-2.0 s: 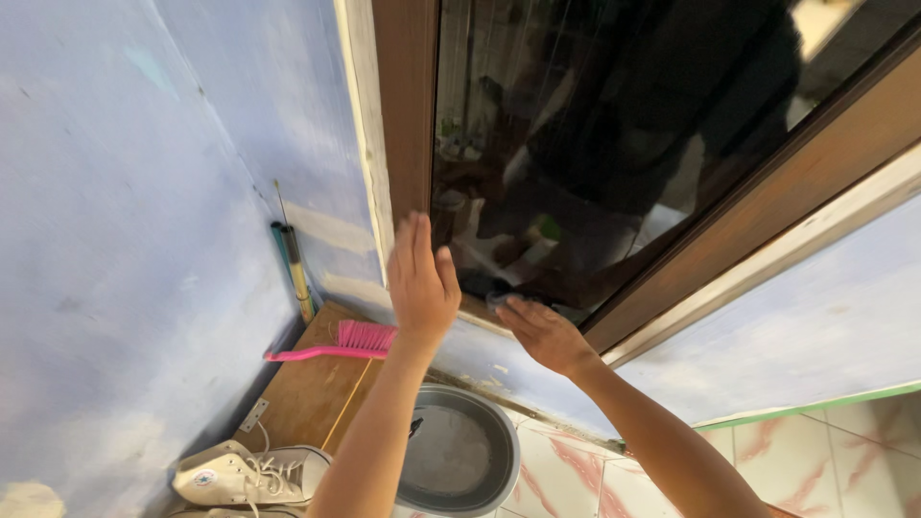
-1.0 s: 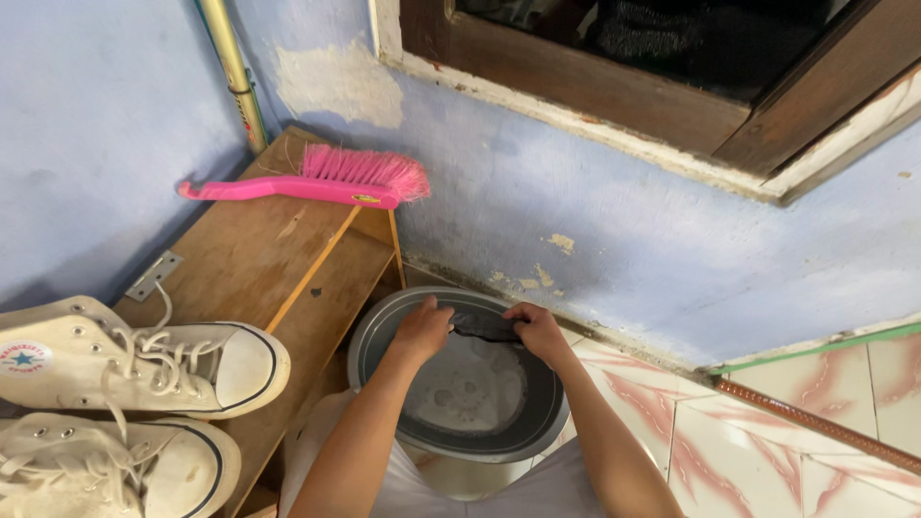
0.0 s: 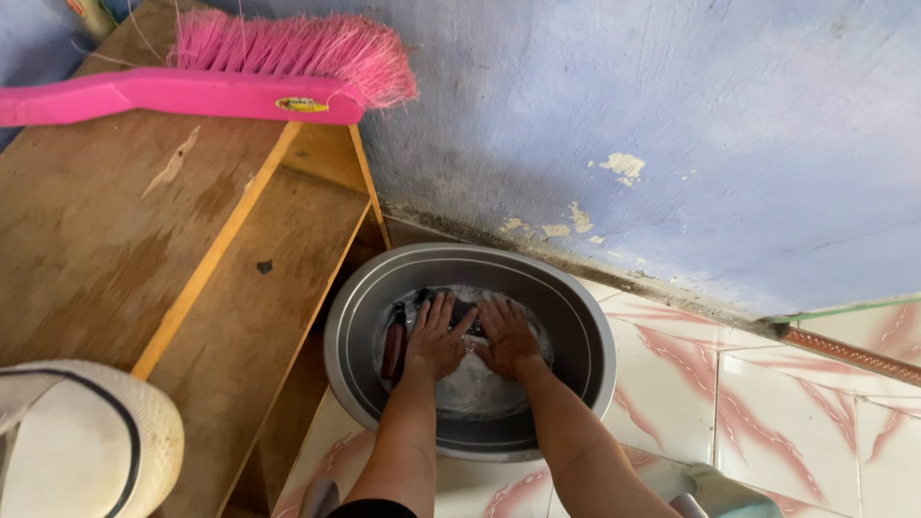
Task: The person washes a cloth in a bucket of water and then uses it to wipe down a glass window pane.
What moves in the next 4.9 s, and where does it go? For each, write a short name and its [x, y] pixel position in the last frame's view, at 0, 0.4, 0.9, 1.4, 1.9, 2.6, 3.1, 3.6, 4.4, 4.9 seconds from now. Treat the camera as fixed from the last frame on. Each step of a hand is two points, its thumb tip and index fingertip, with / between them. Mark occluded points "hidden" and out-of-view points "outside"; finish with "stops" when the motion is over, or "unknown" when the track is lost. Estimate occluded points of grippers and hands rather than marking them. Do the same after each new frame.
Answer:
blue and dark gray cloth: [465, 314] [465, 320] [487, 338] [476, 338] [469, 347] [475, 330] [471, 336] [482, 342] [512, 321] [494, 336]
left hand: [467, 343]/[473, 306] [436, 316]/[443, 310] [473, 328]/[450, 295] [443, 291]/[439, 288] [459, 408]/[467, 388] [453, 384]/[463, 364] [451, 386]/[458, 376] [456, 314]/[448, 308] [515, 358]/[500, 341] [499, 344]/[507, 308]
right hand: [472, 344]/[481, 306] [497, 333]/[492, 322] [508, 321]/[522, 319] [531, 307]/[530, 294] [503, 407]/[491, 391] [513, 384]/[506, 370] [512, 387]/[510, 380] [530, 339]/[521, 323] [546, 287]/[538, 274] [515, 364]/[511, 317]

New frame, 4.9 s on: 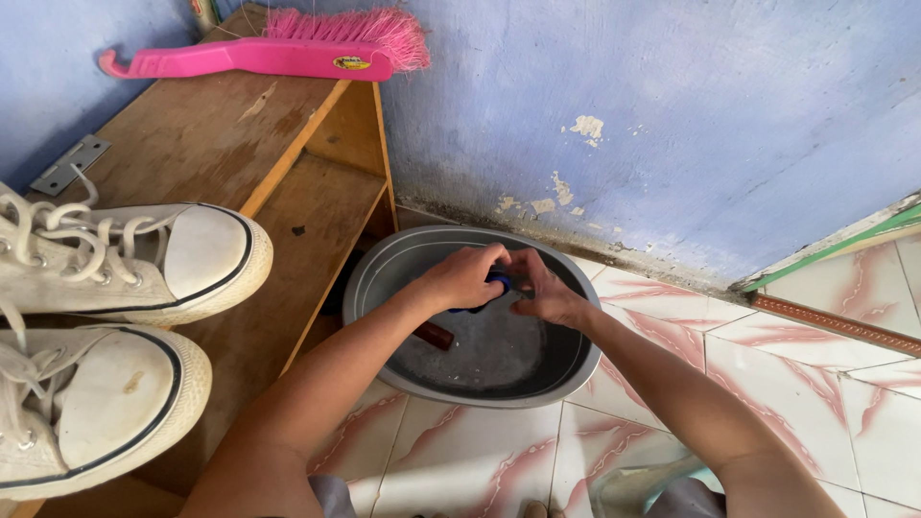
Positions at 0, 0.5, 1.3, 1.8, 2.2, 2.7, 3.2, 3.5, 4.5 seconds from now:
blue and dark gray cloth: [495, 283] [501, 280] [486, 284] [500, 277] [481, 291] [478, 291] [482, 295] [474, 290] [477, 283]
left hand: [499, 285]/[504, 258] [473, 272]/[477, 228] [484, 297]/[477, 306] [486, 285]/[481, 251] [472, 285]/[471, 282] [472, 309]/[470, 296] [470, 297]/[466, 297] [470, 307]/[468, 310] [465, 246]/[475, 251]
right hand: [513, 309]/[509, 272] [488, 301]/[480, 283] [496, 297]/[503, 279] [485, 305]/[496, 298] [480, 305]/[487, 284] [481, 303]/[495, 276] [489, 300]/[495, 278] [479, 290]/[487, 279] [485, 290]/[493, 282]

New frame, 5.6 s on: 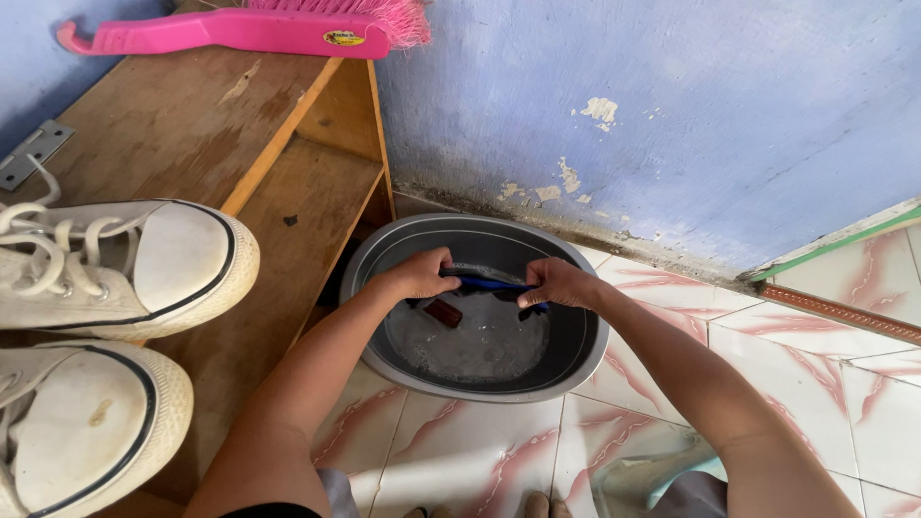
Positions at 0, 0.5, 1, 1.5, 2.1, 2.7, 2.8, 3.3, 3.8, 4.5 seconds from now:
blue and dark gray cloth: [486, 285] [500, 285] [496, 277] [503, 239] [483, 302] [494, 312] [491, 313] [492, 318] [474, 315] [478, 308]
left hand: [457, 287]/[445, 271] [464, 262]/[457, 267] [456, 262]/[461, 252] [469, 236]/[468, 229] [463, 345]/[471, 335] [464, 341]/[467, 334] [459, 344]/[462, 333] [448, 343]/[451, 330] [455, 368]/[455, 359] [440, 285]/[433, 280]
right hand: [518, 302]/[536, 291] [515, 304]/[538, 285] [518, 271]/[527, 268] [540, 248]/[545, 240] [523, 347]/[510, 330] [521, 356]/[512, 351] [524, 352]/[518, 343] [518, 354]/[514, 344] [519, 359]/[513, 350] [534, 311]/[524, 302]

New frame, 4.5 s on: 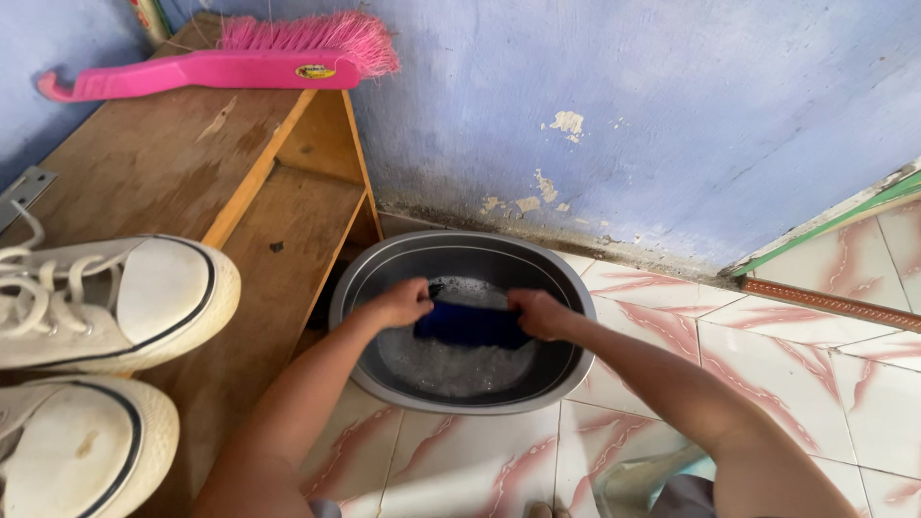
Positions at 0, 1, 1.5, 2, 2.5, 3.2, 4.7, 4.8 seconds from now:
blue and dark gray cloth: [471, 324] [491, 271] [485, 312] [499, 299] [481, 310] [482, 322] [480, 305] [477, 305]
left hand: [431, 306]/[424, 302] [501, 305]/[487, 256] [494, 294]/[486, 296] [476, 301]/[487, 272] [466, 324]/[463, 321] [463, 328]/[459, 328] [490, 340]/[470, 326] [491, 346]/[469, 329]
right hand: [525, 320]/[514, 312] [502, 259]/[498, 231] [511, 319]/[496, 271] [490, 323]/[485, 318] [487, 319]/[491, 301] [498, 338]/[498, 331] [487, 303]/[497, 298] [484, 309]/[494, 302]

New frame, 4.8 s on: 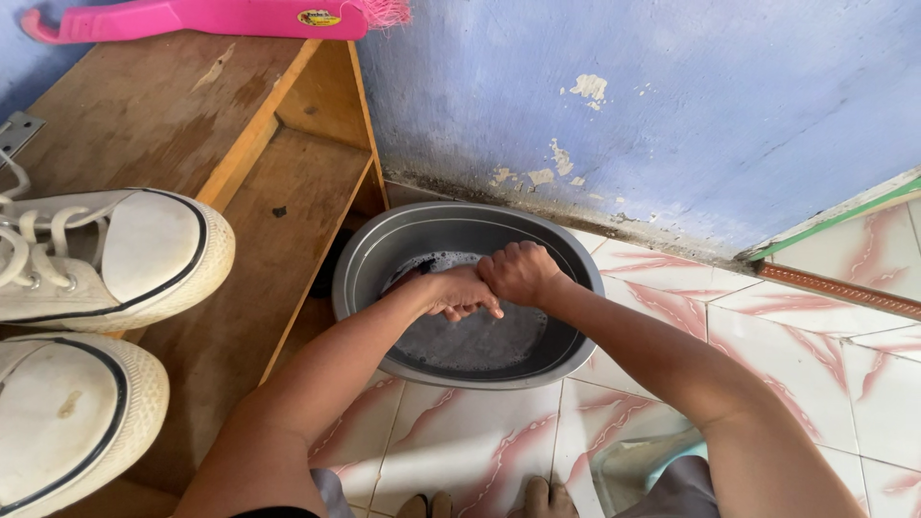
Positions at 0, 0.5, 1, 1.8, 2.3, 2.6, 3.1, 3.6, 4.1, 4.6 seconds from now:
blue and dark gray cloth: [484, 270] [494, 267] [486, 281] [483, 281] [492, 230] [496, 215] [496, 8] hidden hidden hidden
left hand: [495, 314]/[473, 294] [482, 276]/[478, 254] [471, 285]/[464, 279] [483, 299]/[472, 308] [479, 212]/[484, 221] [472, 185]/[482, 187] [429, 95]/outside unknown
right hand: [491, 276]/[501, 270] [494, 277]/[507, 265] [485, 300]/[494, 292] [492, 269]/[502, 271] [485, 243]/[506, 239] [523, 208]/[510, 214] outside unknown

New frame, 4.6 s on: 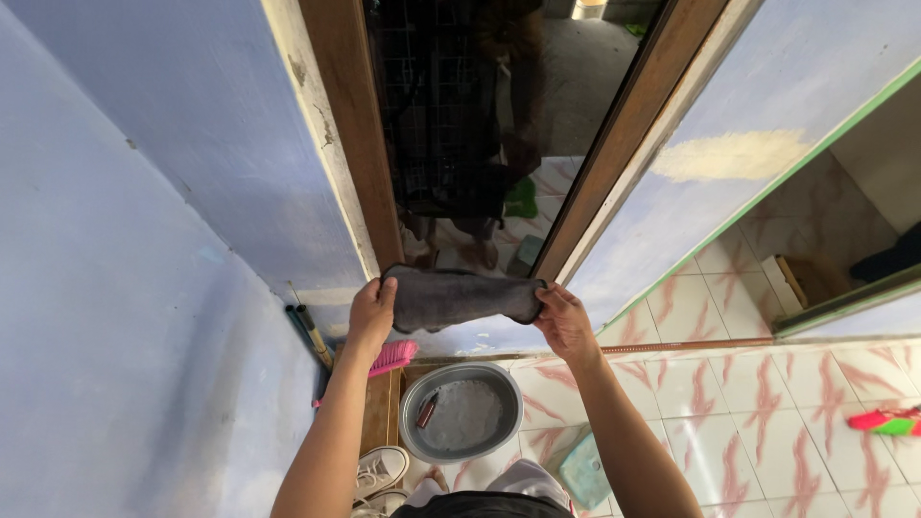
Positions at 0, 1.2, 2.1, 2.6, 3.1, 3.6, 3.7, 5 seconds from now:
blue and dark gray cloth: [462, 298] [480, 288] [502, 292] [499, 312] [496, 319] [493, 322] [495, 320] [495, 273]
left hand: [393, 279]/[397, 291] [409, 275]/[406, 280] [472, 272]/[474, 291] [495, 327]/[476, 299] [478, 336]/[479, 318] [478, 331]/[471, 322] [476, 318]/[475, 316] [475, 275]/[463, 271]
right hand: [541, 290]/[538, 288] [556, 263]/[561, 257] [532, 273]/[532, 251] [517, 316]/[515, 303] [514, 326]/[516, 318] [511, 322]/[511, 322] [512, 319]/[510, 319] [516, 270]/[516, 257]

